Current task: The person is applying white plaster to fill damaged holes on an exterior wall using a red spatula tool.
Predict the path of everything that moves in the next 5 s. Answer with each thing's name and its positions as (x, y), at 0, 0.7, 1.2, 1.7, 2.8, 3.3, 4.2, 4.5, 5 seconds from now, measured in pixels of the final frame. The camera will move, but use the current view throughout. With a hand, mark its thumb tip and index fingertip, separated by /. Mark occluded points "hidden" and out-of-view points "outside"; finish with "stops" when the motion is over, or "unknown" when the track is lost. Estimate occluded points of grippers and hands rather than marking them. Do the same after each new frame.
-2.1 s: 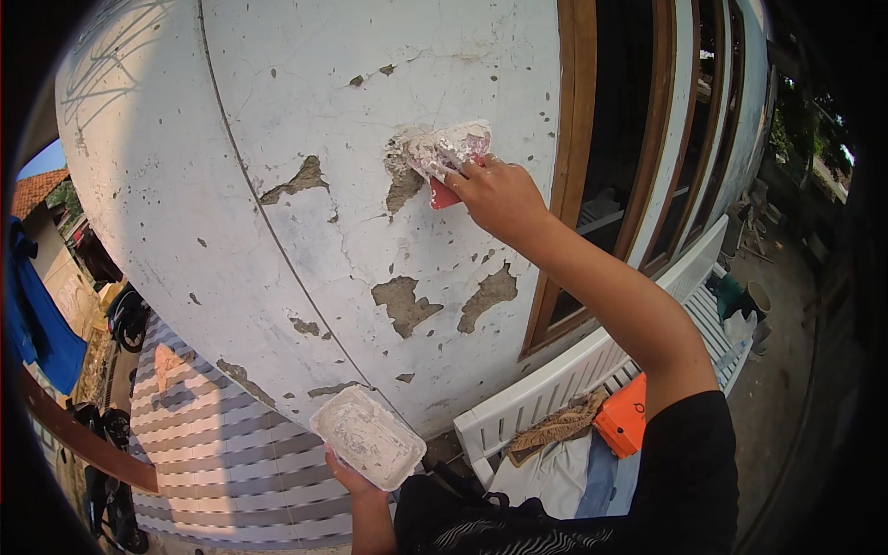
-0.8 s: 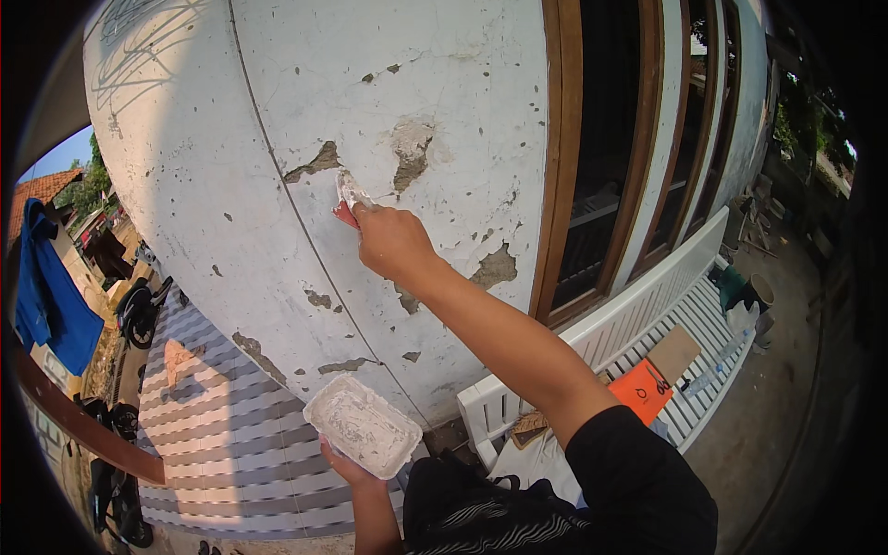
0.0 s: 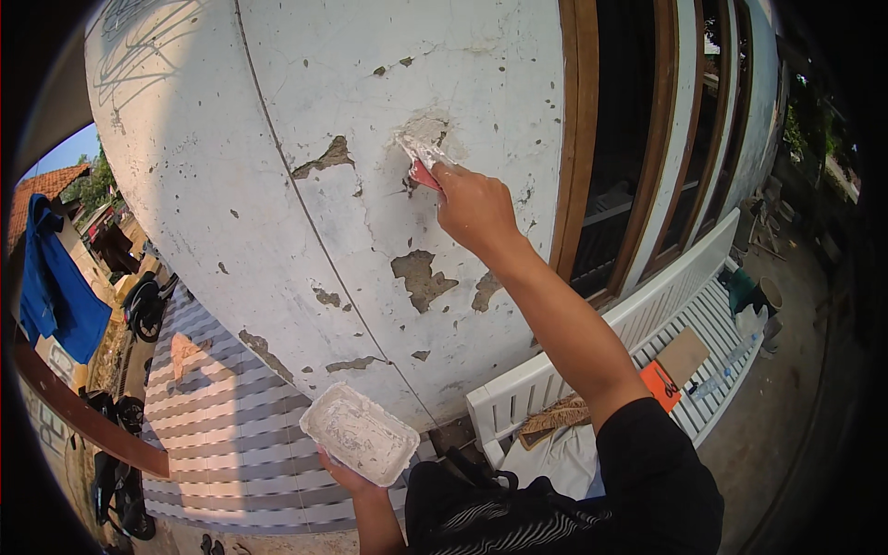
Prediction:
red plaster spatula: (423, 160) (454, 215) (473, 209) (464, 341) (414, 382) (399, 391) (409, 368) (410, 380) (425, 398)
plastic tub of white plaster: (358, 437) (358, 435) (366, 437) (383, 421) (417, 432) (418, 436) (405, 429) (408, 425) (381, 422)
right hand: (451, 193)/(439, 178) (483, 231)/(469, 221) (494, 229)/(484, 222) (479, 338)/(469, 312) (433, 378)/(406, 360) (422, 388)/(385, 379) (433, 369)/(404, 351) (435, 381)/(409, 366) (448, 397)/(422, 382)

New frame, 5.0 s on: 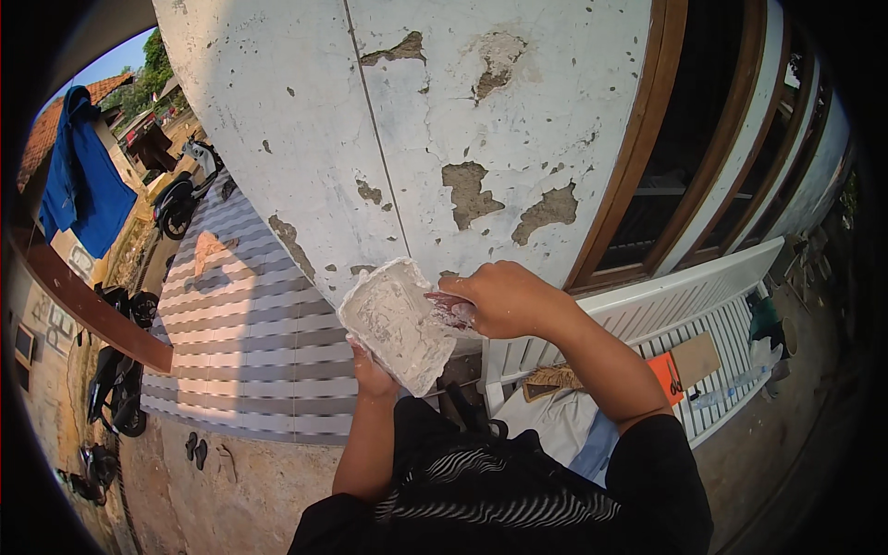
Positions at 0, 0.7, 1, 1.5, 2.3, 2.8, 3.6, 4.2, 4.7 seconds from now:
red plaster spatula: (450, 308) (474, 324) (461, 348) (462, 359) (453, 355) (438, 341) (478, 287) (529, 98) (500, 93)
plastic tub of white plaster: (397, 326) (400, 324) (401, 317) (403, 307) (409, 305) (396, 306) (397, 328) stops
left hand: (349, 334)/(380, 294) (356, 356)/(365, 295) unknown
right hand: (473, 311)/(450, 291) (493, 317)/(458, 296) (480, 338)/(448, 320) (467, 345)/(446, 333) (455, 342)/(438, 335) (443, 327)/(426, 322) (494, 289)/(484, 273) (531, 126)/(532, 108) (494, 126)/(496, 88)

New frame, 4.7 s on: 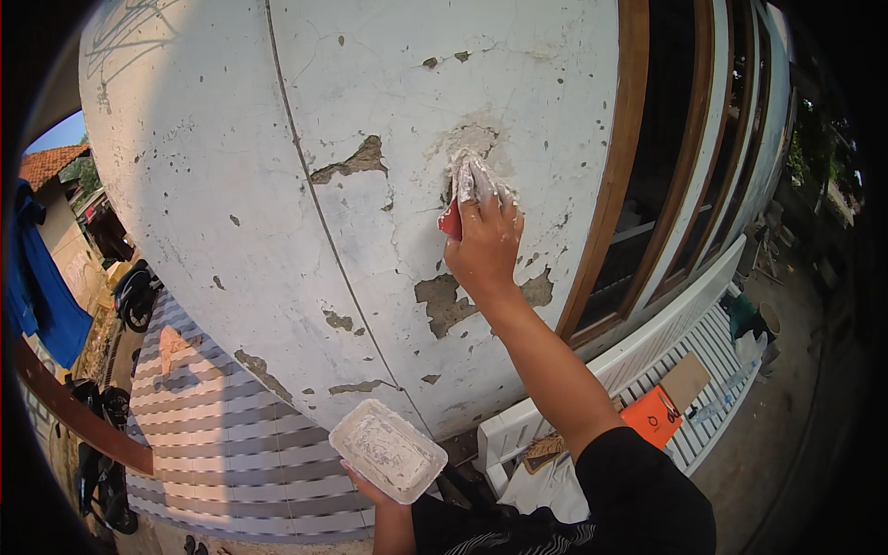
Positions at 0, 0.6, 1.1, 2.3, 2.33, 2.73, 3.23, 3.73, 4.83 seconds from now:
red plaster spatula: (469, 191) (470, 210) (469, 236) (482, 176) (483, 182) (491, 257) (486, 177) (439, 288) (494, 371)
plastic tub of white plaster: (387, 451) (407, 429) (399, 440) (396, 450) (398, 449) (405, 448) (414, 448) (418, 443) (401, 463)
left hand: (340, 460)/(359, 425) (357, 436)/(383, 400) (345, 452)/(368, 410) (341, 463)/(363, 420) (343, 460)/(365, 418) unknown
right hand: (465, 231)/(464, 187) (472, 241)/(457, 200) (464, 263)/(456, 237) (475, 206)/(469, 191) (475, 210)/(469, 195) (484, 286)/(481, 276) (486, 206)/(478, 193) (443, 312)/(436, 299) (504, 370)/(496, 346)

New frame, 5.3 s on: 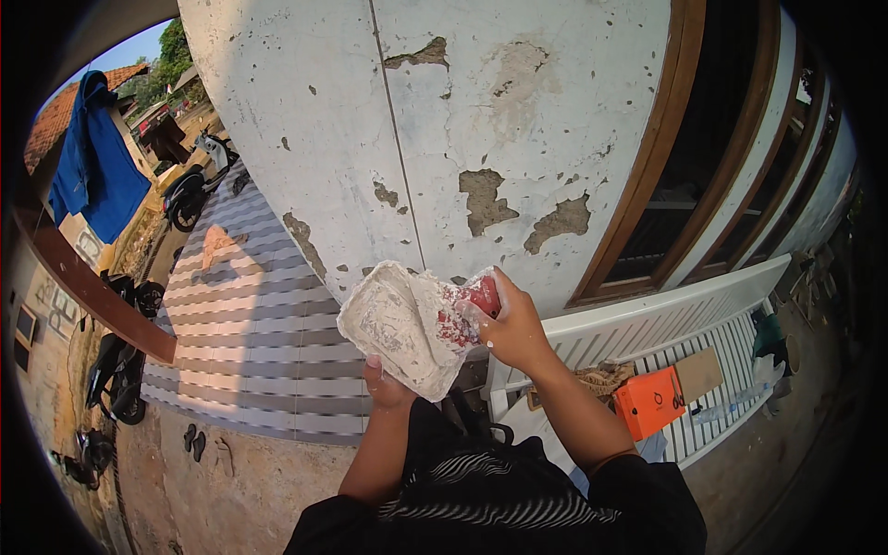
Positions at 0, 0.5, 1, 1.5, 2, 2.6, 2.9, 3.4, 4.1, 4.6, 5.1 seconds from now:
red plaster spatula: (461, 311) (462, 321) (458, 318) (447, 316) (438, 320) (467, 299) (474, 295) (496, 299) (486, 297) (489, 312) (486, 304)
plastic tub of white plaster: (402, 330) (417, 335) (418, 333) (414, 329) (418, 335) (418, 335) (414, 333) (420, 340) (460, 366) (452, 343) (452, 349)
left hand: (369, 358)/(385, 308) (393, 366)/(392, 311) (395, 367)/(403, 313) (381, 351)/(399, 306) (378, 343)/(403, 307) (370, 344)/(395, 307) (371, 351)/(394, 307) (364, 360)/(391, 306) (415, 359)/(441, 325) (410, 343)/(437, 315) (415, 332)/(448, 316)
right hand: (465, 308)/(479, 292) (465, 317)/(480, 300) (462, 312)/(475, 292) (455, 308)/(463, 281) (443, 316)/(451, 284) (472, 296)/(484, 264) (486, 287)/(502, 258) (512, 282)/(513, 272) (504, 275)/(506, 272) (496, 306)/(505, 281) (494, 299)/(490, 273)

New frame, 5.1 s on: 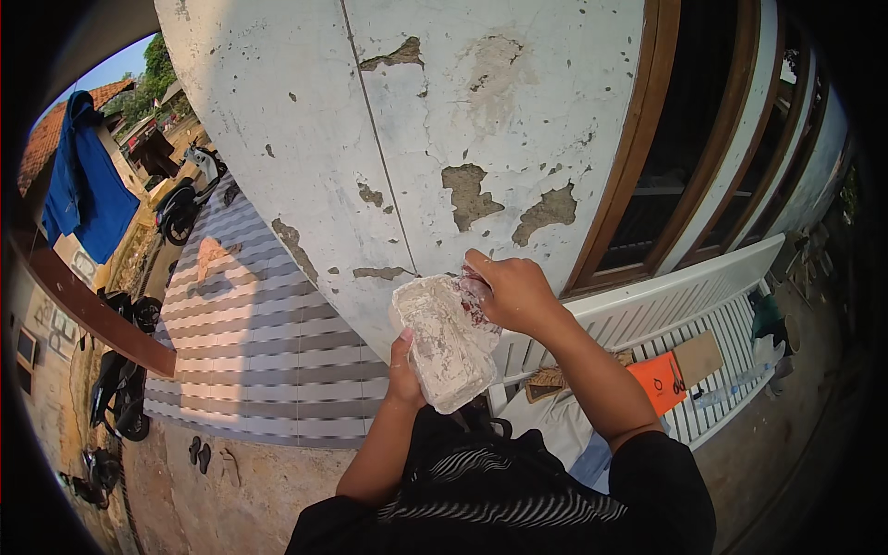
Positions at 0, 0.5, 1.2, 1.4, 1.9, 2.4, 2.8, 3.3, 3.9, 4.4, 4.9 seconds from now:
red plaster spatula: (473, 297) (453, 298) (448, 308) (454, 292) (448, 292) (441, 293) (451, 295) (439, 341) (457, 312) (458, 317) (447, 326)
plastic tub of white plaster: (443, 344) (448, 352) (444, 358) (439, 355) (443, 367) (419, 346) (421, 332) (408, 332) (414, 340) stops
left hand: (405, 329)/(437, 312) (411, 323)/(445, 313) (402, 328)/(437, 318) (393, 330)/(433, 317) (407, 327)/(444, 327) (372, 328)/(408, 310) (389, 335)/(411, 308) (378, 341)/(403, 304) (370, 358)/(391, 308) (373, 347)/(400, 311) (370, 343)/(405, 309)
right hand: (482, 292)/(475, 267) (463, 299)/(450, 277) (454, 311)/(442, 290) (462, 295)/(452, 272) (444, 314)/(421, 307) (447, 296)/(435, 269) (449, 293)/(460, 279) (437, 338)/(446, 325) (458, 307)/(469, 281) (459, 308)/(471, 276) (446, 311)/(463, 292)

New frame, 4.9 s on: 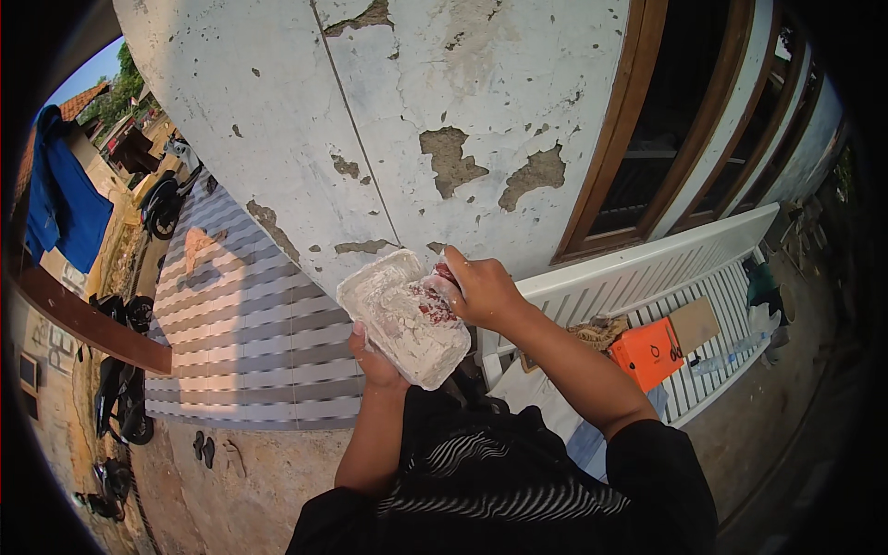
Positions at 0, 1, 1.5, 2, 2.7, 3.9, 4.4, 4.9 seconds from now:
red plaster spatula: (433, 300) (420, 311) (416, 309) (413, 315) (416, 302) (421, 308) (429, 298) (476, 229)
plastic tub of white plaster: (404, 319) (411, 327) (403, 317) (404, 316) (387, 311) (415, 318) (408, 312) (399, 304)
left hand: (352, 323)/(387, 284) (363, 315)/(400, 288) (361, 322)/(391, 284) (358, 317)/(391, 279) (339, 331)/(363, 283) (367, 324)/(394, 281) (358, 302)/(394, 276) (344, 303)/(374, 271)
right hand: (431, 283)/(447, 262) (411, 298)/(427, 277) (410, 288)/(428, 271) (413, 288)/(433, 278) (426, 283)/(438, 271) (427, 297)/(436, 280) (438, 290)/(435, 273) (492, 229)/(481, 219)

